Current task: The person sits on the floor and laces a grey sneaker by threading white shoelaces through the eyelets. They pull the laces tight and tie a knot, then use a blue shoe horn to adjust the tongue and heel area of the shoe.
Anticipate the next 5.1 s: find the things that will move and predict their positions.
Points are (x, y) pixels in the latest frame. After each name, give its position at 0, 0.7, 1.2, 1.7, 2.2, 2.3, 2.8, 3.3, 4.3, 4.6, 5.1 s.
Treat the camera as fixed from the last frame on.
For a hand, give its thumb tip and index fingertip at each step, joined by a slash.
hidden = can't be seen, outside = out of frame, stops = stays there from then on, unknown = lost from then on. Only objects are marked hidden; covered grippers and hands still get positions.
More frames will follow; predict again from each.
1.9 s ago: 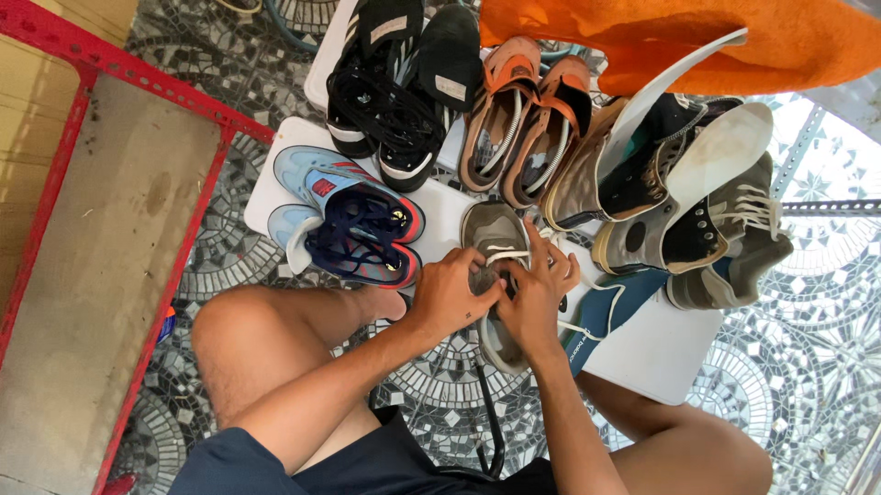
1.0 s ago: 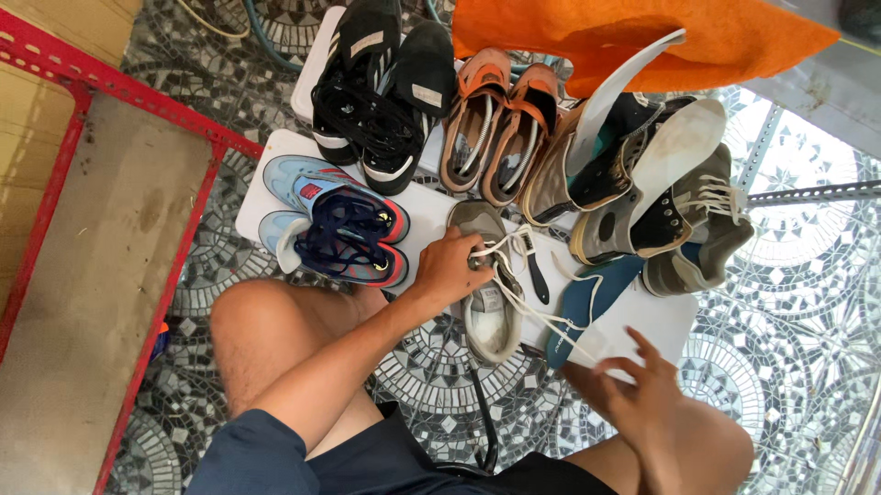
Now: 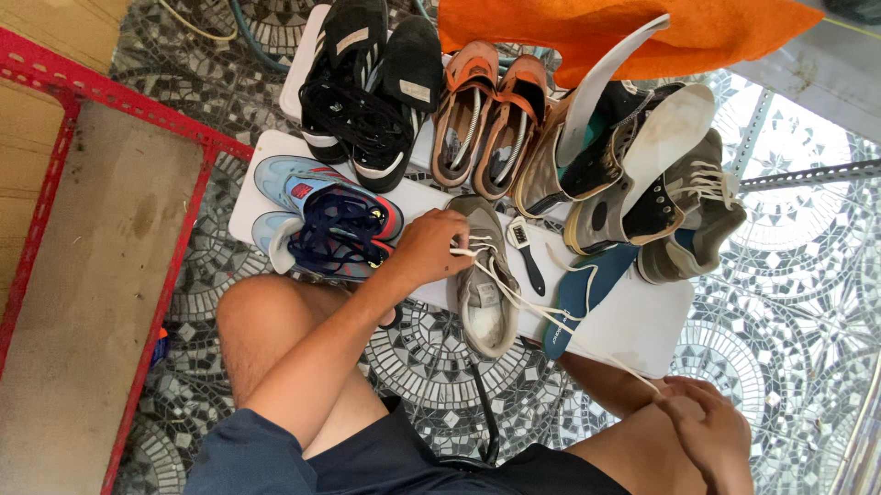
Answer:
white shoelace: (509, 292) (510, 289) (530, 295) (525, 298) (531, 280) (528, 289) (511, 287) (497, 267) (497, 258) (504, 261) (504, 263)
left hand: (468, 260)/(459, 250) (464, 249)/(470, 244) (468, 255)/(464, 253) (467, 265)/(460, 248) (472, 265)/(473, 238) (490, 283)/(513, 252) (493, 230)/(501, 241) (357, 137)/(379, 145) (505, 252)/(494, 250) (508, 251)/(496, 252) (510, 259)/(514, 254)
right hand: (664, 390)/(657, 388) (785, 430)/(791, 435) (676, 360)/(674, 371) (720, 367)/(712, 376) (654, 359)/(650, 353) (604, 348)/(598, 340) (602, 265)/(599, 265) (532, 252)/(537, 250) (499, 280)/(498, 280) (500, 279)/(499, 281) (513, 285)/(512, 275)

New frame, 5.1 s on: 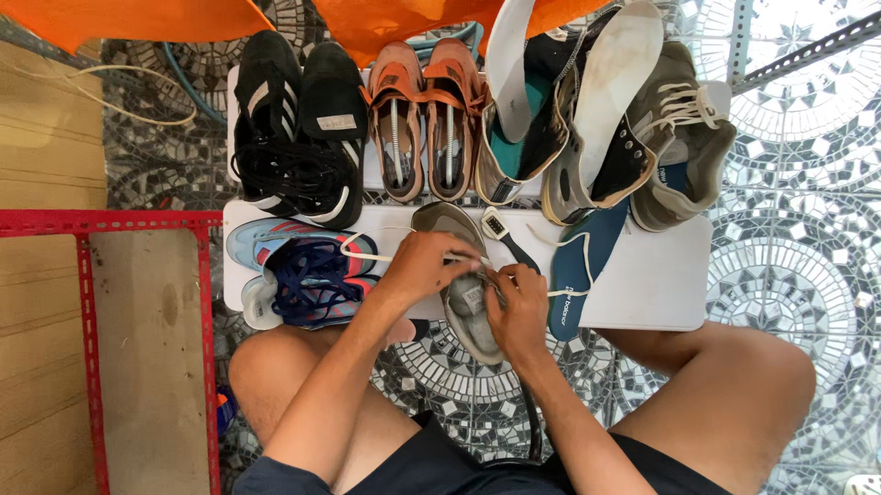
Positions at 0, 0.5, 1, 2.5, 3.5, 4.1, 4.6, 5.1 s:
white shoelace: (475, 265) (476, 278) (480, 277) (480, 254) (469, 256) (474, 272) (481, 303) (504, 302)
left hand: (476, 262)/(481, 254) (461, 272)/(461, 266) (476, 277)/(464, 280) (465, 261)/(464, 267) (472, 251)/(463, 261) (456, 244)/(460, 245) (453, 261)/(461, 225) (453, 271)/(450, 217)
right hand: (493, 284)/(489, 274) (486, 297)/(483, 295) (491, 291)/(484, 288) (492, 271)/(490, 259) (480, 269)/(488, 277) (485, 302)/(495, 309) (542, 349)/(535, 363) (671, 386)/(667, 405)

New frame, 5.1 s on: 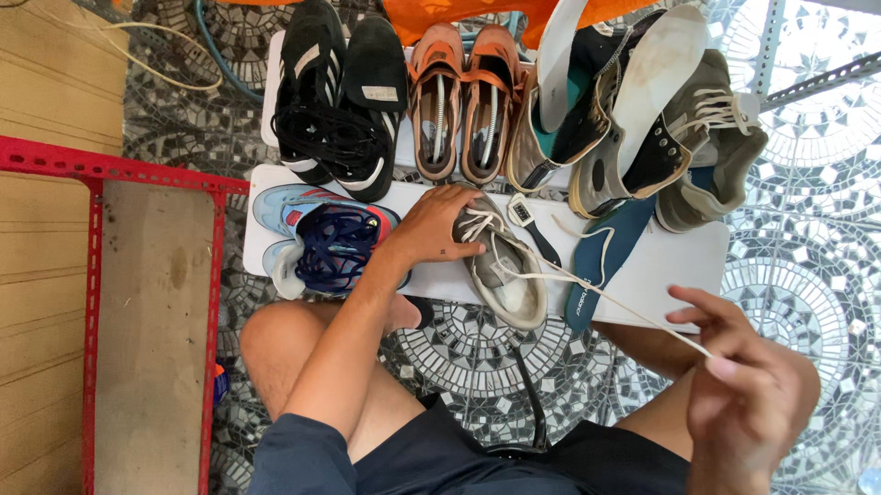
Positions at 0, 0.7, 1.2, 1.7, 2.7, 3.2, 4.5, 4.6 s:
grey sneaker: (498, 261) (496, 257) (487, 257) (477, 258) (463, 259) (466, 258) (450, 260) (450, 260)
white shoelace: (544, 275) (551, 284) (554, 282) (558, 288) (493, 275) (490, 274) (385, 202) (386, 204)
left hand: (482, 250)/(483, 198) (483, 246)/(484, 215) (499, 285)/(448, 216) (464, 267)/(449, 280) (478, 250)/(464, 251) (468, 254)/(458, 253) (356, 184)/(372, 191) (351, 180)/(365, 191)
right hand: (712, 361)/(703, 381) (836, 488)/(811, 488) (821, 426)/(824, 449) (790, 448)/(814, 469) (589, 268)/(596, 249) (603, 260)/(609, 250) (398, 415)/(406, 440) (410, 430)/(415, 456)

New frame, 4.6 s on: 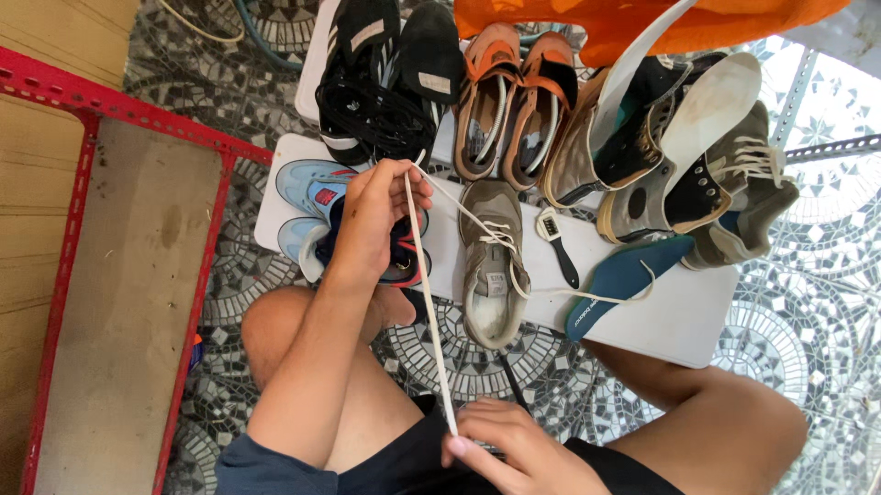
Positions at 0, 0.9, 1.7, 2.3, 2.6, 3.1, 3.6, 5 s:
white shoelace: (447, 199) (489, 225) (497, 217) (493, 223) (495, 229) (498, 231) (500, 260) (584, 292)
left hand: (407, 168)/(419, 181) (487, 169)/(487, 179) (481, 293)/(466, 257) (484, 287)/(464, 245) (483, 281)/(476, 248) (479, 261)/(475, 247) (483, 259)/(481, 239) (530, 300)/(567, 250)
right hand: (449, 438)/(446, 463) (537, 305)/(531, 309) (483, 237)/(479, 236) (476, 250)/(470, 242) (509, 254)/(503, 240) (488, 274)/(498, 278) (534, 359)/(541, 367) (759, 339)/(760, 345)

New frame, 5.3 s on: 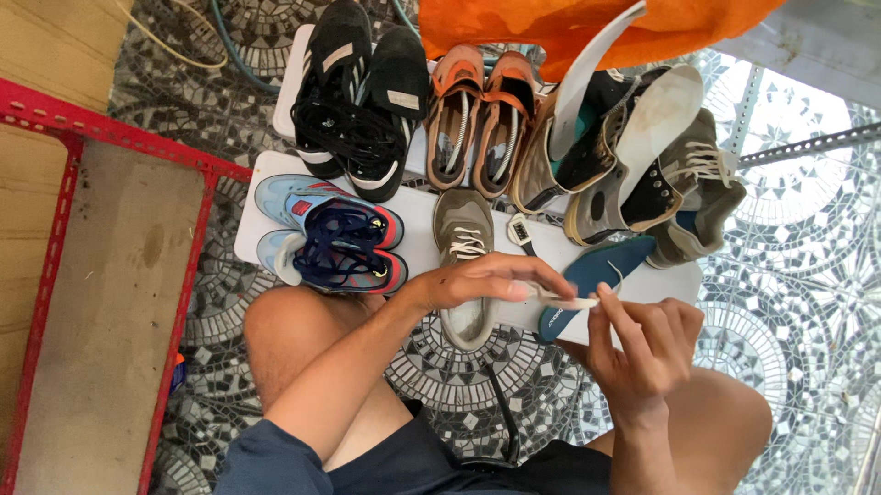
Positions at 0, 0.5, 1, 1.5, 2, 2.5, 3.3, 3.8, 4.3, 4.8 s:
white shoelace: (548, 297) (537, 281) (515, 221) (484, 245) (481, 246) (482, 245) (468, 263) (442, 251) (441, 261) (506, 247)
left hand: (521, 296)/(567, 292) (538, 281)/(541, 291) (492, 214)/(488, 220) (464, 264)/(460, 267) (482, 275)/(479, 271) (486, 270)/(483, 265) (411, 279)/(412, 273) (214, 192)/(219, 181) (382, 232)/(387, 229) (513, 228)/(515, 213)
right hand: (603, 296)/(602, 289) (550, 276)/(551, 260) (637, 256)/(632, 249) (510, 257)/(511, 237) (495, 257)/(497, 233) (492, 259)/(496, 240) (495, 269)/(500, 261) (493, 269)/(497, 257) (453, 289)/(460, 252) (505, 262)/(493, 249)

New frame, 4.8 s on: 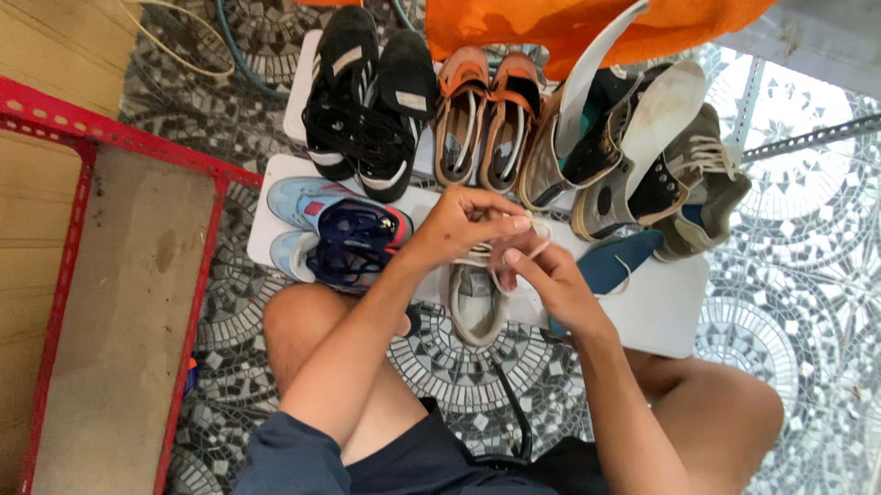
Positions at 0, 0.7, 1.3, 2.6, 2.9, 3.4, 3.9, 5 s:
white shoelace: (516, 242) (521, 251) (534, 256) (472, 235) (462, 230) (461, 212) (449, 239) (460, 226)
left hand: (522, 224)/(524, 209) (466, 244)/(477, 247) (501, 275)/(496, 301) (454, 209)/(457, 229) (433, 199)/(434, 224) (425, 176)/(421, 206) (433, 189)/(422, 216) (349, 174)/(345, 204)
right hand: (515, 257)/(503, 245) (678, 193)/(686, 211) (652, 248)/(656, 242) (488, 255)/(487, 240) (467, 244)/(468, 238) (463, 205)/(464, 196) (451, 264)/(445, 237) (492, 256)/(493, 246)

